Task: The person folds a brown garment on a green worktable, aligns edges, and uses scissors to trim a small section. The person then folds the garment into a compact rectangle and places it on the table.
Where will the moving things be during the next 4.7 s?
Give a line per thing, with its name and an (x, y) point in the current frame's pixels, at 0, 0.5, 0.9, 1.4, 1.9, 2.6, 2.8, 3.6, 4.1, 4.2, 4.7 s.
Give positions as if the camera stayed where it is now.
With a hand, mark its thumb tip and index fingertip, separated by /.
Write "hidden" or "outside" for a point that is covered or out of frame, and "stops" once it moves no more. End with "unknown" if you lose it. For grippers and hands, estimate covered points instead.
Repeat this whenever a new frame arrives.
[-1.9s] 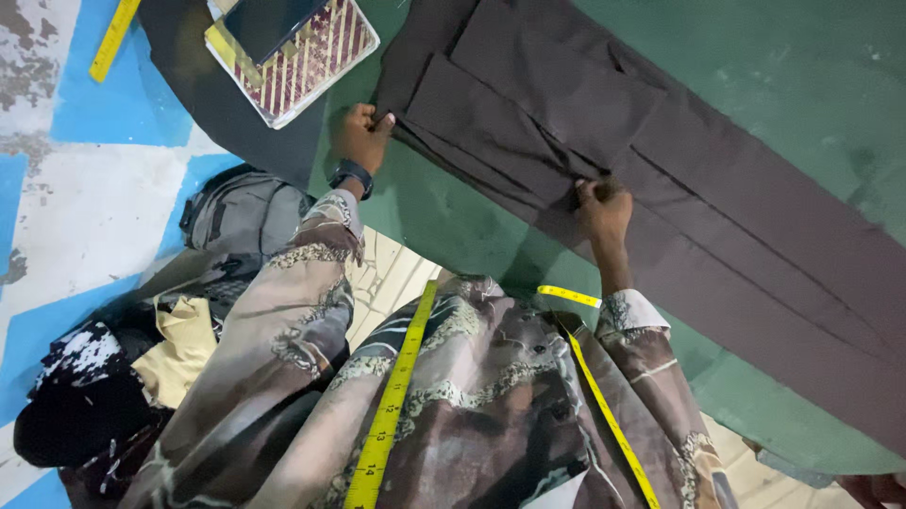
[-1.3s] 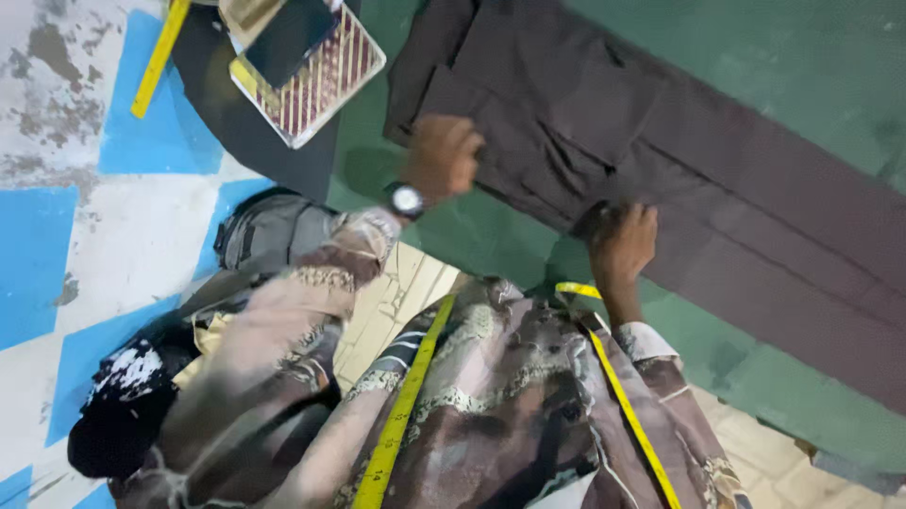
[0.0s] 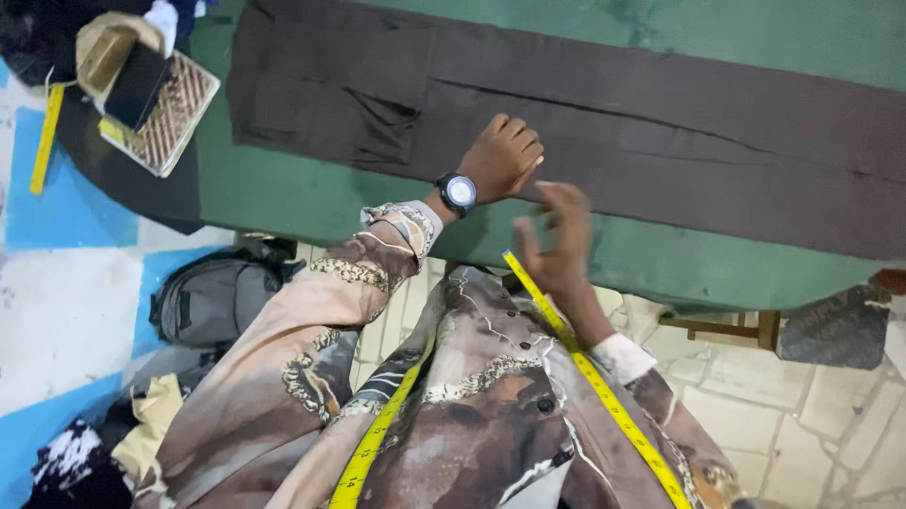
brown button-up shirt: (566, 124) (566, 124) (566, 124) (566, 124) (566, 124) (566, 124) (566, 124) (509, 166) (562, 178) (578, 187) (593, 179)
left hand: (542, 165)/(535, 154) (546, 179)/(544, 167) (548, 167)/(551, 149) (566, 145)/(566, 123) (556, 168)/(546, 136) (568, 225)/(543, 176) (592, 238)/(568, 186) (716, 316)/(745, 267) (720, 313)/(736, 290) (724, 317)/(740, 291) (632, 257)/(629, 261)
right hand: (524, 223)/(548, 189) (451, 220)/(479, 179) (449, 219)/(476, 169) (493, 224)/(515, 158) (539, 216)/(554, 182) (721, 204)/(772, 174) (766, 197)/(824, 167) (754, 277)/(770, 287) (774, 201)/(795, 160) (789, 180)/(810, 147) (787, 104)/(774, 123)

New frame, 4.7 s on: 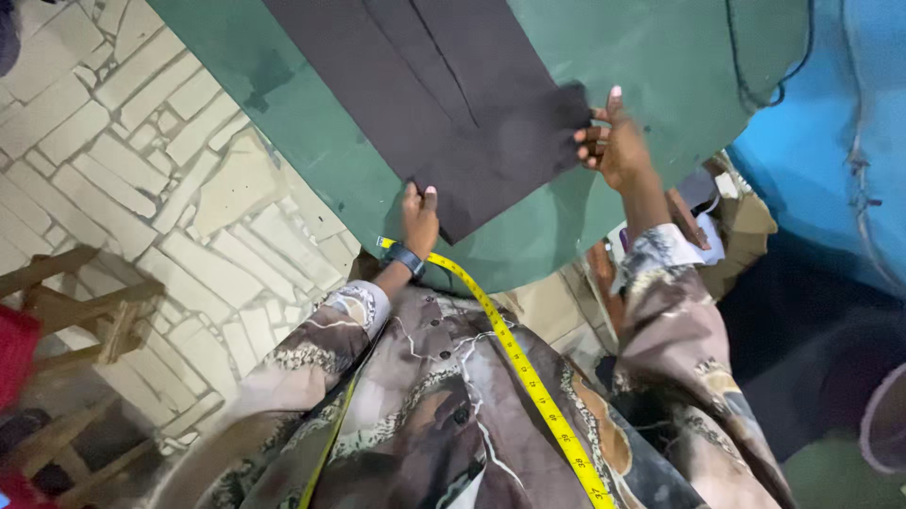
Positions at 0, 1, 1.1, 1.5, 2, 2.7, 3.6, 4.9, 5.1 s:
brown button-up shirt: (432, 92) (421, 93) (420, 97) (422, 107) (414, 94) (414, 94) (382, 44) outside outside
left hand: (436, 192)/(434, 195) (423, 197)/(406, 194) (423, 198)/(405, 193) (426, 204)/(405, 192) (481, 235)/(458, 179) (481, 235)/(455, 176) (496, 249)/(492, 229) (199, 25)/(187, 16) (205, 28)/(194, 19)
right hand: (607, 107)/(592, 120) (542, 112)/(557, 106) (540, 113)/(554, 100) (542, 116)/(559, 92) (492, 159)/(519, 106) (531, 164)/(567, 119) (592, 143)/(607, 132) (356, 130)/(361, 91) (360, 128)/(372, 104)

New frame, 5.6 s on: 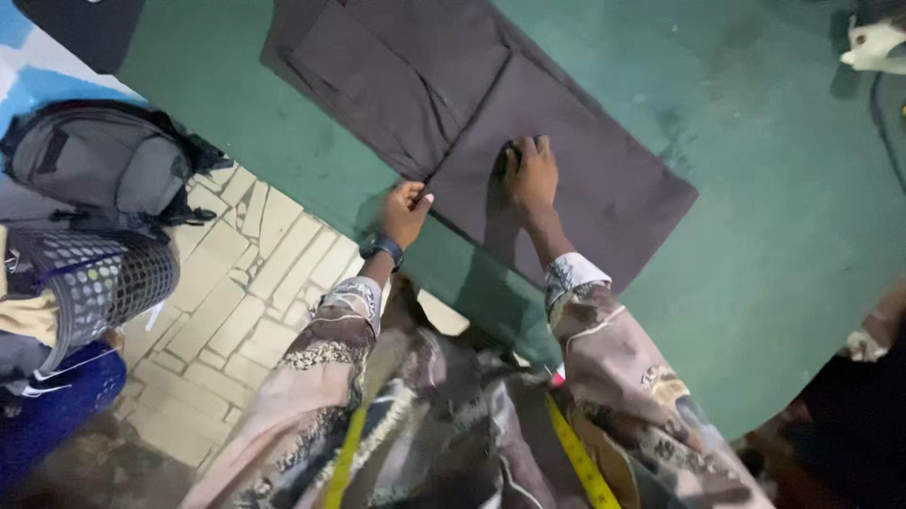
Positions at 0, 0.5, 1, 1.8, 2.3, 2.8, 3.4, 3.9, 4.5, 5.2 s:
brown button-up shirt: (488, 127) (478, 106) (447, 37) (447, 43) (476, 65) (516, 27) (516, 27) (516, 27) (516, 27) outside
left hand: (431, 190)/(423, 183) (430, 183)/(421, 171) (460, 48)/(439, 35) outside outside (386, 71)/outside (381, 33)/outside (379, 0)/outside outside outside
right hand: (512, 147)/(519, 140) (532, 281)/(534, 278) (406, 137)/(442, 134) (368, 117)/(387, 107) (365, 125)/(392, 83) (474, 109)/(481, 87) outside/(453, 9) (466, 125)/(500, 100) (573, 32)/(617, 21) outside

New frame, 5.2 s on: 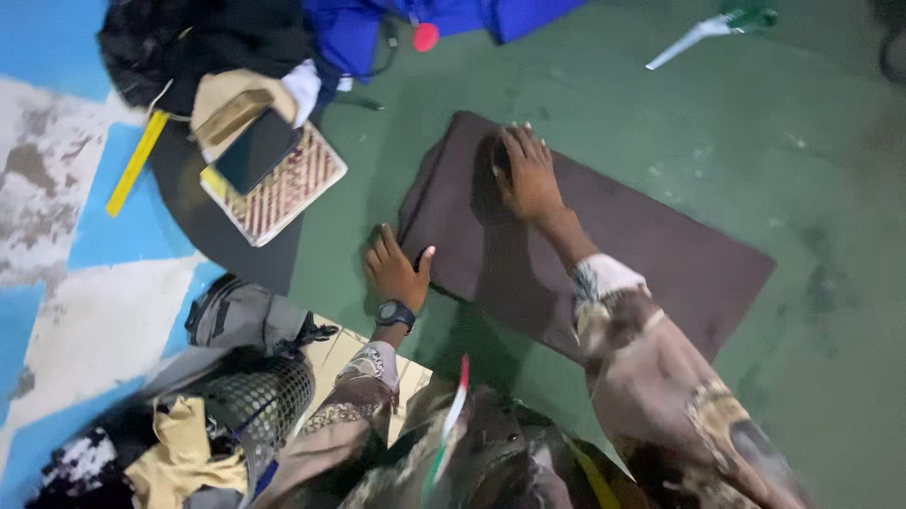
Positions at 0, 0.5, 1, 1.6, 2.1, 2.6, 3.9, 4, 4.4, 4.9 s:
brown button-up shirt: (580, 247) (552, 263) (808, 99) (571, 216) (542, 188) (542, 188) (542, 188) (525, 181) (536, 170) (542, 188)
left hand: (431, 252)/(386, 229) (442, 219)/(417, 210) (556, 115)/(559, 67) (490, 330)/(504, 318) (524, 328)/(527, 284) (500, 205)/(494, 162) (461, 168)/(427, 135) (463, 203)/(431, 180) (480, 244)/(465, 246) (487, 198)/(457, 174)
right hand: (497, 167)/(505, 126) (566, 135)/(566, 119) outside (631, 345)/(625, 324) (570, 305)/(595, 271) (588, 163)/(604, 150) (642, 143)/(659, 132) (611, 185)/(629, 178) (593, 251)/(603, 254) (600, 213)/(631, 190)

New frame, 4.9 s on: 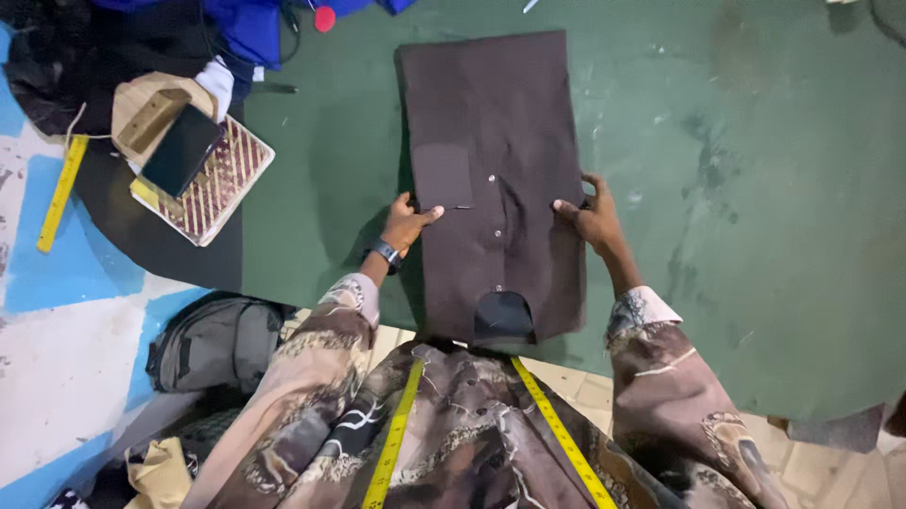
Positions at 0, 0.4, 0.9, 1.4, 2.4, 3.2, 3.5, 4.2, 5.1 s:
brown button-up shirt: (494, 187) (518, 214) (495, 197) (502, 195) (472, 195) (472, 195) (472, 195) (477, 199) (475, 212)
green-handled scissors: (531, 6) (531, 6) (531, 6) hidden hidden (516, 164) (508, 182) stops
left hand: (442, 206)/(408, 187) (393, 194)/(351, 119) (439, 136)/(404, 118) (426, 198)/(411, 198) (466, 121)/(473, 95) (469, 195)/(483, 181) (423, 229)/(406, 190) (400, 262)/(389, 252) (423, 250)/(424, 243)
right hand: (556, 203)/(581, 175) (657, 203)/(660, 174) (577, 160)/(604, 138) (567, 205)/(585, 209) unknown

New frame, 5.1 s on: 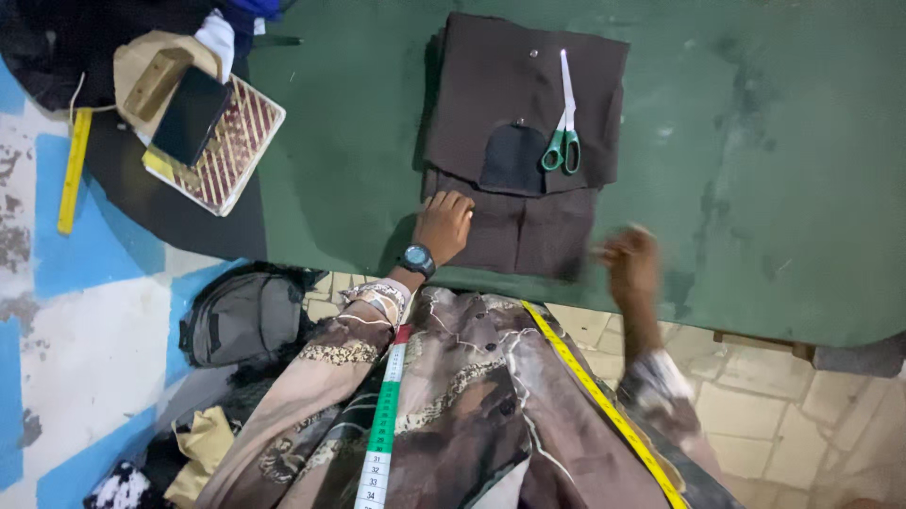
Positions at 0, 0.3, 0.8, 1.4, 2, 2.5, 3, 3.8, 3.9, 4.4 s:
brown button-up shirt: (522, 144) (522, 144) (522, 144) (561, 223) (481, 282) (641, 350) (653, 256) (545, 110) (543, 82) (529, 99)
green-handled scissors: (566, 120) (566, 120) (595, 172) (793, 302) (793, 302) (793, 302) (793, 302) hidden hidden hidden
left hand: (469, 217)/(469, 208) (486, 222)/(489, 196) (475, 220)/(489, 206) (548, 224)/(554, 214) (533, 280)/(567, 283) (566, 79)/(568, 75) (364, 21)/(350, 18) (496, 151)/(497, 119) (504, 147)/(508, 118) (516, 148)/(520, 120)
right hand: (636, 235)/(622, 243) (658, 284)/(652, 286) (559, 214)/(595, 180) (531, 292)/(539, 262) (483, 378)/(488, 400) (785, 308)/(776, 314) outside (708, 182)/(732, 163) (717, 172)/(734, 165) (684, 177)/(695, 170)

